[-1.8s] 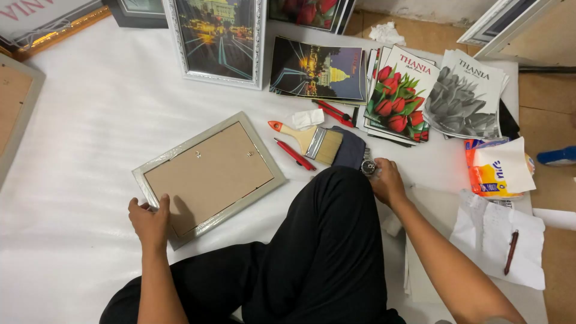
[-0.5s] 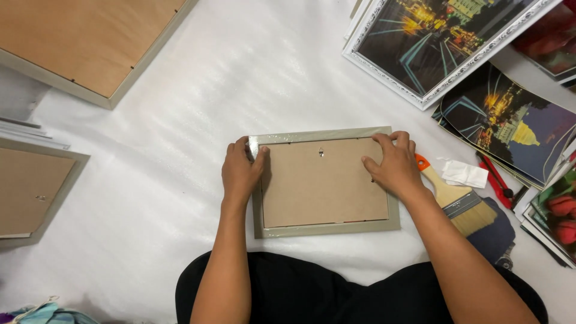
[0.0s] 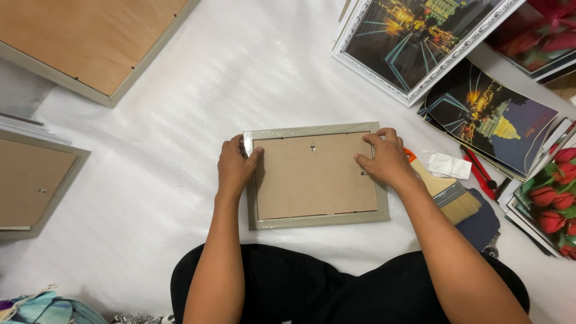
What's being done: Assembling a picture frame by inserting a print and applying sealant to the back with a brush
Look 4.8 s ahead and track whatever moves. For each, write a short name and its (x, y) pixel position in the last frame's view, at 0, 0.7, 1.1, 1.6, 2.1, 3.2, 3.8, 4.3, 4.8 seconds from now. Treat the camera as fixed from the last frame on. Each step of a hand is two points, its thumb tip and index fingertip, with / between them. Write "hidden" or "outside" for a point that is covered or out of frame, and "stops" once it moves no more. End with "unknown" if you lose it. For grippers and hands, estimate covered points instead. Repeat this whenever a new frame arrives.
left hand: (260, 149)/(240, 139) (259, 148)/(240, 139) (259, 148)/(240, 140) (257, 149)/(239, 139) (251, 151)/(239, 139) (252, 152)/(240, 140) (249, 149)/(238, 138) (250, 153)/(238, 148) (256, 180)/(240, 182)
right hand: (359, 158)/(366, 140) (360, 161)/(366, 143) (361, 162)/(367, 143) (369, 173)/(371, 177) (371, 173)/(368, 178) (368, 174)/(374, 168) (370, 176)/(366, 179) (369, 161)/(376, 154) (372, 174)/(375, 175)

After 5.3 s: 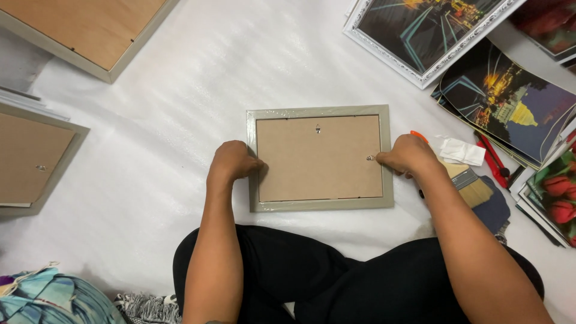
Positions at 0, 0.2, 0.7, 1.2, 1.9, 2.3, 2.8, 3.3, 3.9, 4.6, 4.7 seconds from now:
left hand: (263, 168)/(247, 162) (262, 168)/(248, 163) (265, 163)/(252, 172) (268, 157)/(256, 165) (267, 158)/(258, 165) (266, 157)/(256, 163) (341, 198)/(334, 177) (359, 201)/(362, 191) (329, 205)/(324, 182) (285, 201)/(287, 193) (288, 202)/(287, 194)
right hand: (384, 160)/(399, 170) (384, 160)/(396, 166) (386, 156)/(399, 153) (384, 150)/(386, 148) (384, 144)/(391, 137) (383, 143)/(388, 135) (383, 140)/(385, 136) (377, 135)/(384, 129) (377, 136)/(381, 133) stops

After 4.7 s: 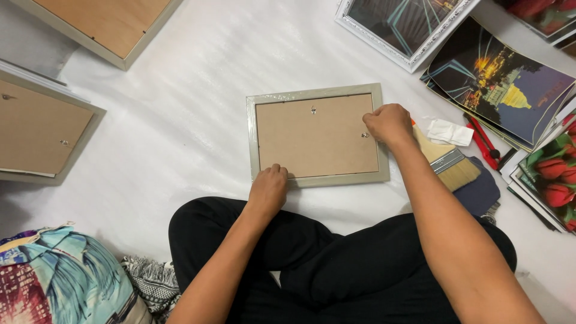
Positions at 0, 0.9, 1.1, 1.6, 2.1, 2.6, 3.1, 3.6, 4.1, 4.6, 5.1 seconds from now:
brown backing board: (317, 136) (315, 138) (316, 138) (317, 141) (313, 141) (312, 138) (308, 137) (317, 132) (326, 128) (302, 89) (262, 17)
left hand: (282, 184)/(282, 177) (256, 146)/(251, 150) (267, 138)/(247, 126) (282, 104)/(278, 98) (313, 110)/(309, 90) (348, 97)/(342, 89) (354, 132)/(349, 133) (370, 124)/(362, 124) (274, 142)/(258, 143) (240, 127)/(243, 138) (225, 51)/(231, 56)
right hand: (372, 122)/(371, 120) (377, 128)/(378, 127) (372, 133)/(382, 131) (371, 130)/(381, 134) (379, 128)/(378, 128) (383, 124)/(378, 125) (383, 121)/(385, 125) (367, 110)/(376, 114) (381, 101)/(379, 103) (384, 71)/(373, 76) (397, 66)/(384, 79)

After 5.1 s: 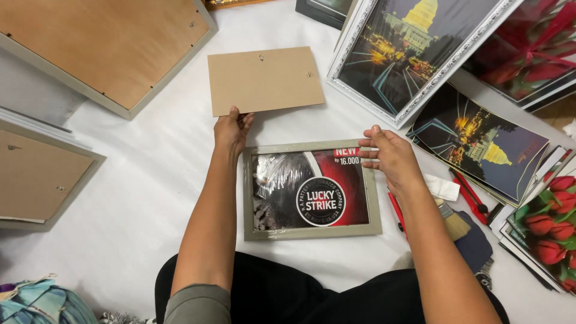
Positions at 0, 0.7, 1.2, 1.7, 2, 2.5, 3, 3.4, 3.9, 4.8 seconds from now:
clear plastic film: (311, 189) (311, 189) (308, 185) (306, 182) (306, 183) (298, 163) (298, 146) (297, 131) (288, 114) (288, 119)
left hand: (232, 106)/(236, 110) (267, 181)/(254, 155) (276, 191)/(264, 161) (263, 172)/(265, 165) (262, 169)/(253, 151) (284, 200)/(271, 202) (292, 203)/(293, 179) (281, 167)/(269, 130) (277, 155)/(252, 126) (256, 151)/(241, 148)
right hand: (376, 125)/(367, 134) (350, 170)/(356, 158) (348, 181)/(358, 157) (343, 185)/(352, 181) (331, 217)/(333, 198) (337, 160)/(344, 162) (342, 143)/(345, 143) (333, 146)/(347, 110) (339, 160)/(345, 133) (349, 178)/(361, 164)

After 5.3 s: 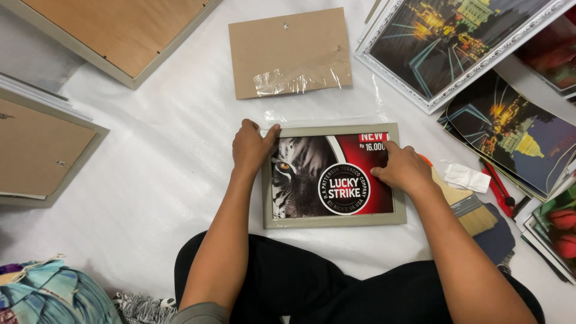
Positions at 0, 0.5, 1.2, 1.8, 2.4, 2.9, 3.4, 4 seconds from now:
double-sided Lucky Strike / Capitol print: (332, 176) (333, 175) (337, 178) (365, 177) (361, 151) (187, 123) (189, 104) (189, 112)
left hand: (278, 126)/(257, 130) (306, 212)/(289, 150) (307, 199)/(290, 148) (294, 163)/(272, 149) (286, 169)/(291, 161) (166, 153)/(154, 157) (198, 162)/(201, 149) (261, 170)/(241, 151)
right hand: (376, 170)/(387, 146) (362, 204)/(371, 139) (368, 196)/(373, 143) (414, 155)/(412, 136) (429, 139)/(423, 117) (428, 129)/(413, 120) (412, 133)/(405, 129) (382, 169)/(383, 156)

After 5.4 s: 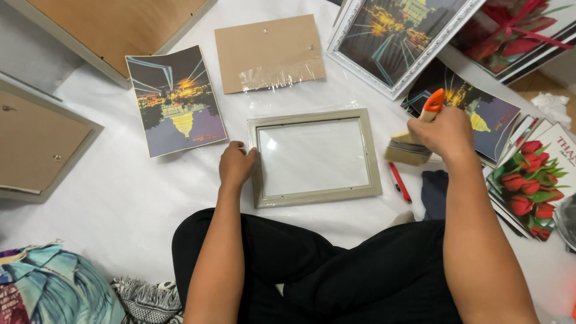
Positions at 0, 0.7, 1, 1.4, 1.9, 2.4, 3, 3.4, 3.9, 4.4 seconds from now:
orange-tipped paintbrush: (418, 132) (248, 141) (244, 152) (242, 154) (247, 186) (262, 181) (286, 157) (297, 138) (300, 139) (308, 152)
left hand: (254, 150)/(241, 147) (250, 160)/(244, 163) (250, 162)/(244, 164) (251, 161)/(245, 164) (251, 162)/(245, 163) (251, 146)/(245, 147) (311, 191)/(294, 192) (318, 166)/(310, 167) (262, 153)/(230, 141) (265, 160)/(232, 142)
right hand: (417, 127)/(428, 131) (272, 158)/(265, 148) (275, 166)/(263, 155) (271, 171)/(263, 158) (282, 192)/(276, 186) (301, 192)/(291, 185) (307, 174)/(300, 163) (311, 157)/(305, 145) (316, 154)/(308, 142) (323, 165)/(313, 152)

